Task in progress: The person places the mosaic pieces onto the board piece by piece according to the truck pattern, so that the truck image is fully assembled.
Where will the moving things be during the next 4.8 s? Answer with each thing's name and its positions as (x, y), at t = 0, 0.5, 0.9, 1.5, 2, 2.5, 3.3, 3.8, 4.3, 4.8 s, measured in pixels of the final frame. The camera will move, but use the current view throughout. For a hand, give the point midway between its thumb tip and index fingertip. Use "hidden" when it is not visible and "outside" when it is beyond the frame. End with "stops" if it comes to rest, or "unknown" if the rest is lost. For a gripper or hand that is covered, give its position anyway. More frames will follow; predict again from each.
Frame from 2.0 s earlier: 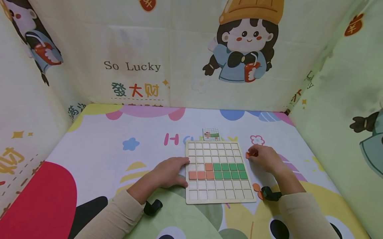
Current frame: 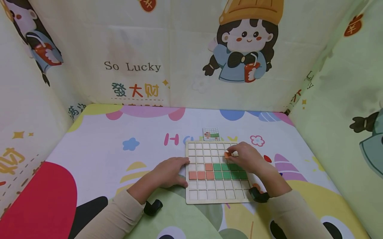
orange square tile: (227, 155) (218, 157) (212, 159) (209, 159) stops
right hand: (227, 157) (219, 159) (212, 160) (209, 160) (207, 160) (207, 160) (206, 156) (224, 155) (243, 156) (260, 160)

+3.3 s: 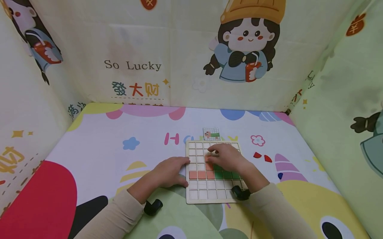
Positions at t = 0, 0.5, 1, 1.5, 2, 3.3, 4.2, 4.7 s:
red quarter-circle tile: (267, 159) (267, 159) (267, 159) (267, 159) (267, 157) (259, 159) (243, 157) (232, 156)
right hand: (207, 156) (224, 155) (244, 156) (261, 160) (266, 159) (260, 162) (244, 158) (233, 157)

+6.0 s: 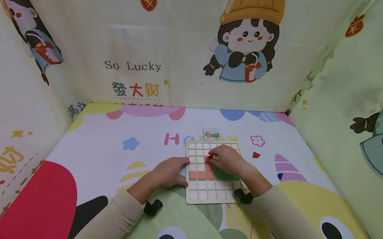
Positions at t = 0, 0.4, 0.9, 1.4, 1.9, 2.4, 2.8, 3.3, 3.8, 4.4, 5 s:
red quarter-circle tile: (209, 159) (207, 159) (203, 159) stops
right hand: (209, 160) (206, 161) (202, 160) (200, 160) (200, 160) (200, 162) (200, 161) (200, 160) (200, 162) (216, 156) (242, 153)

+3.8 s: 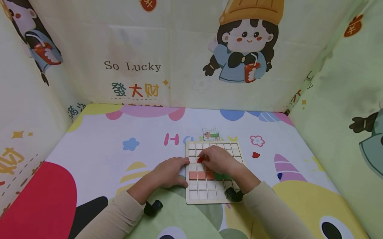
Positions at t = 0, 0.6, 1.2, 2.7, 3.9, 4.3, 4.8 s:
right hand: (200, 162) (216, 156) (241, 153) (254, 159) (251, 158) stops

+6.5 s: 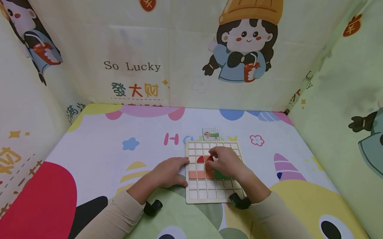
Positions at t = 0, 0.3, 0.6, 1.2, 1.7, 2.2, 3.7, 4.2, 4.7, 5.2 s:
red quarter-circle tile: (210, 159) (207, 160) (200, 162) (196, 165) (194, 166) stops
right hand: (208, 159) (202, 162) (197, 164) (192, 166) (194, 165) (193, 166) (192, 168) (195, 167) (209, 163) (235, 163)

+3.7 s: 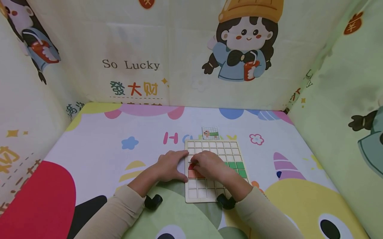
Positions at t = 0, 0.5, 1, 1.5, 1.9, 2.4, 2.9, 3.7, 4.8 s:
small dark blue tile: (279, 174) (279, 174) (279, 174) (279, 174) (279, 174) (279, 174) (279, 174) (277, 175) (246, 165)
right hand: (191, 167) (194, 166) (209, 162) (234, 162) (251, 166) (272, 172) (281, 176) (278, 178) (245, 167)

